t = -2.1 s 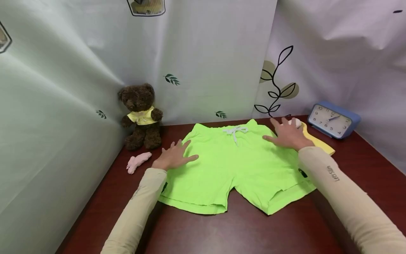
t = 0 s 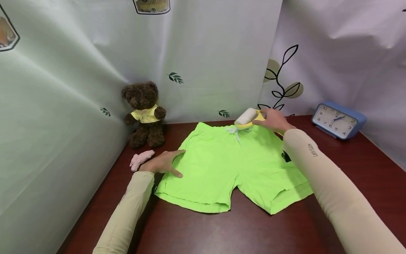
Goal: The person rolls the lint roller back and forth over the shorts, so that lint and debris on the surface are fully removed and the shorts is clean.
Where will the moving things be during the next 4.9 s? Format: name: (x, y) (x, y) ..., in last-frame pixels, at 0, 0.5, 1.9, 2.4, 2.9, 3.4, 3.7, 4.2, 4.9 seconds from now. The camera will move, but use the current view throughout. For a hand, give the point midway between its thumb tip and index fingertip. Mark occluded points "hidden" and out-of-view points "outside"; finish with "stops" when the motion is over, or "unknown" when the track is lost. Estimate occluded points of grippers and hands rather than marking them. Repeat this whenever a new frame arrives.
yellow-handled lint roller: (254, 119) (221, 130) (218, 136) (230, 136) (248, 134) (271, 134) (283, 134) (292, 134) (288, 121)
right hand: (255, 117) (220, 127) (218, 133) (230, 131) (249, 129) (272, 129) (283, 129) (294, 129) (290, 118)

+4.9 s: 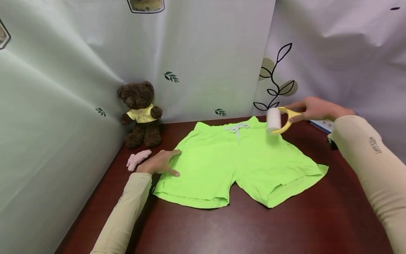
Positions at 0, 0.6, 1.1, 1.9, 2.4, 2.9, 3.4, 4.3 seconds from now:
yellow-handled lint roller: (283, 119) (218, 139) (198, 147) (205, 148) (228, 147) (250, 146) (283, 146) (304, 147)
right hand: (285, 116) (218, 136) (197, 144) (205, 144) (229, 143) (252, 143) (284, 143) (309, 143)

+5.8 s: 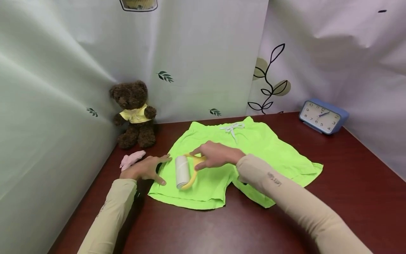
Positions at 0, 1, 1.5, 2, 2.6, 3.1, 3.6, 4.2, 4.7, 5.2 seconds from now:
yellow-handled lint roller: (191, 170) (213, 170) (244, 166) (275, 166) (308, 168) (334, 168) (336, 161) (243, 173) (181, 186) (186, 186)
right hand: (189, 164) (213, 165) (245, 162) (278, 162) (314, 163) (341, 165) (343, 156) (243, 167) (179, 180) (188, 187)

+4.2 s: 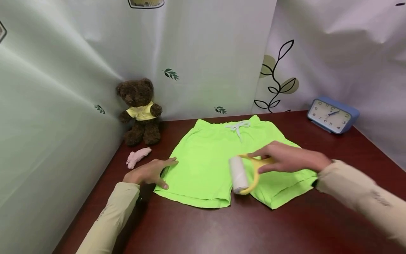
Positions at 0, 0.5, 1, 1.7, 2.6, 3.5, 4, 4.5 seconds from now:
yellow-handled lint roller: (249, 172) (186, 184) (191, 184) (237, 182) (287, 180) (350, 179) hidden hidden
right hand: (249, 167) (184, 178) (193, 185) (239, 180) (292, 176) (356, 176) unknown

